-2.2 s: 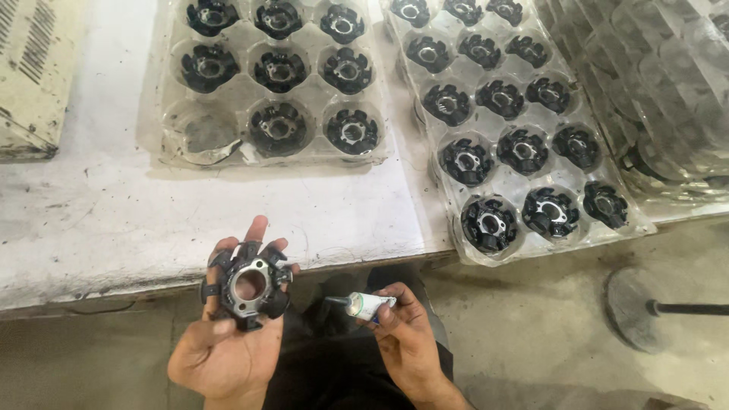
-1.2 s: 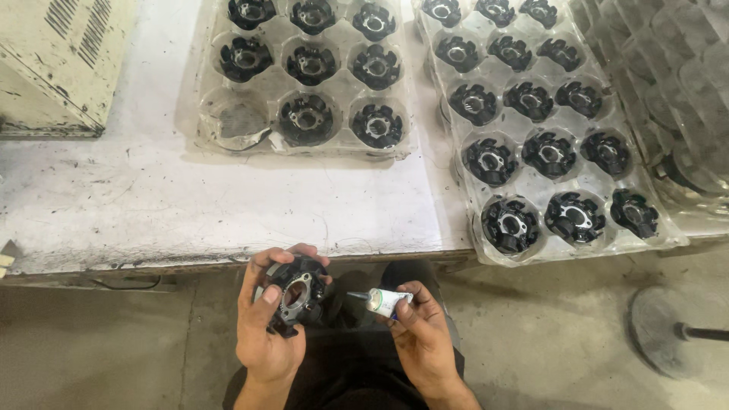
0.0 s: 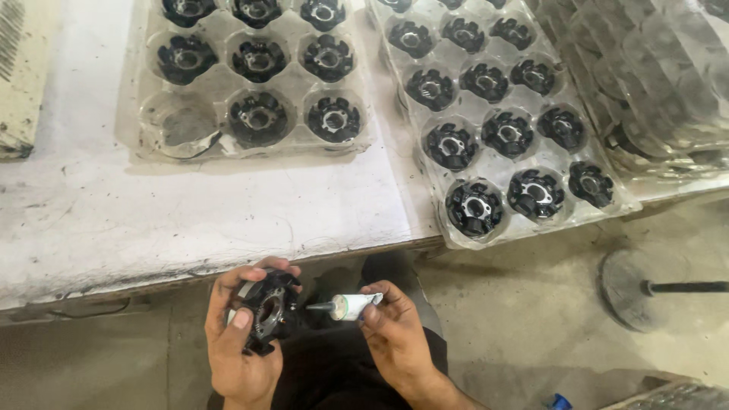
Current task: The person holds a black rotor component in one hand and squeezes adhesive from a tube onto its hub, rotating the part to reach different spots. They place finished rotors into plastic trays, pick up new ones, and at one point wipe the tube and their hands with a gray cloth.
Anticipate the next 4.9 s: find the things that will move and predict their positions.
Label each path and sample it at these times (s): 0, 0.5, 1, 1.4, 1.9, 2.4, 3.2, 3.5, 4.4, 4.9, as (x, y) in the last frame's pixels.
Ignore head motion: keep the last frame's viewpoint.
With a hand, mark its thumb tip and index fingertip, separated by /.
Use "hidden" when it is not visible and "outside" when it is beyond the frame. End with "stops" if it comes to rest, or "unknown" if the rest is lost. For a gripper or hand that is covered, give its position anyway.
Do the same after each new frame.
white adhesive tube: (351, 306) (347, 306) (359, 316) (376, 343) (376, 341) (383, 339) (378, 330) (390, 320) (376, 318) (411, 294)
black rotor with metal hub: (265, 309) (266, 311) (258, 307) (276, 317) (290, 322) (293, 312) (273, 299) (283, 293) (294, 289) (187, 161)
left hand: (245, 312)/(259, 272) (248, 306)/(257, 275) (251, 309)/(254, 270) (275, 343)/(288, 283) (295, 348)/(298, 292) (294, 326)/(299, 284) (227, 308)/(257, 258) (241, 291)/(273, 249) (251, 281)/(287, 250) (140, 150)/(176, 133)
right hand: (369, 309)/(369, 291) (369, 303)/(364, 292) (372, 322)/(384, 303) (388, 349)/(408, 343) (387, 343)/(405, 347) (396, 336)/(411, 342) (388, 336)/(410, 338) (399, 325)/(425, 326) (389, 318)/(407, 326) (424, 303)/(443, 299)

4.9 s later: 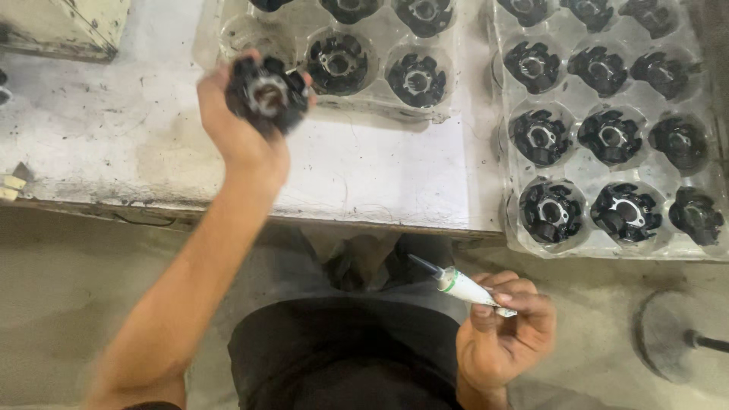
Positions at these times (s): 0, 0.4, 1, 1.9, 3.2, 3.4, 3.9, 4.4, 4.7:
white adhesive tube: (465, 288) (448, 287) (450, 286) (419, 301) (432, 330) (435, 332) (433, 317) (439, 317) (438, 313)
black rotor with metal hub: (268, 95) (271, 56) (259, 63) stops
black rotor with metal hub: (271, 3) (271, 3) outside (305, 247) (345, 268) (330, 265) (347, 264) (353, 260) (354, 259)
left hand: (218, 74)/(255, 63) (246, 29)/(249, 24) outside (309, 267)/(315, 207) (324, 276)/(358, 247) (322, 277)/(345, 242) (316, 249)/(351, 222) (318, 244)/(355, 224) (317, 240)/(357, 223)
right hand: (478, 302)/(499, 302) (461, 299)/(481, 296) (469, 294)/(479, 278) (426, 305)/(448, 307) (448, 336)/(462, 343) (447, 335)/(467, 345) (447, 323)/(470, 333) (452, 320)/(476, 331) (450, 317)/(474, 327)

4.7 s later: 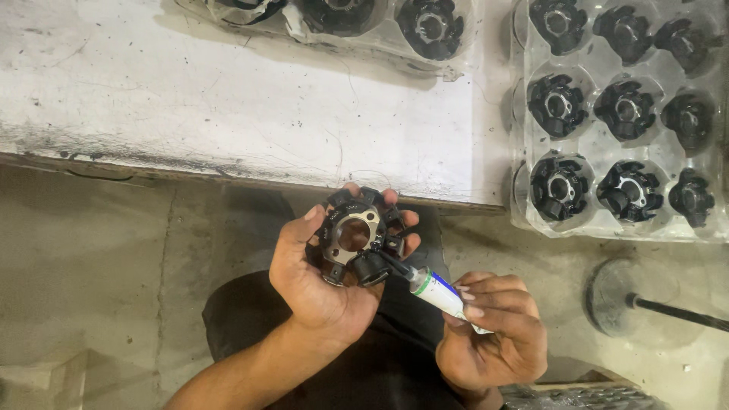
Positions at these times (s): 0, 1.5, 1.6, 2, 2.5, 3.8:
white adhesive tube: (439, 293) (429, 153) (433, 153) (457, 186) (420, 298) (429, 314)
black rotor with metal hub: hidden outside outside (314, 166) (334, 253) (327, 257)
left hand: (309, 210)/(355, 192) outside unknown
right hand: (453, 297)/(478, 308) (436, 167)/(447, 168) (444, 165)/(459, 159) (470, 197)/(465, 174) (427, 301)/(450, 312) (437, 321)/(462, 331)

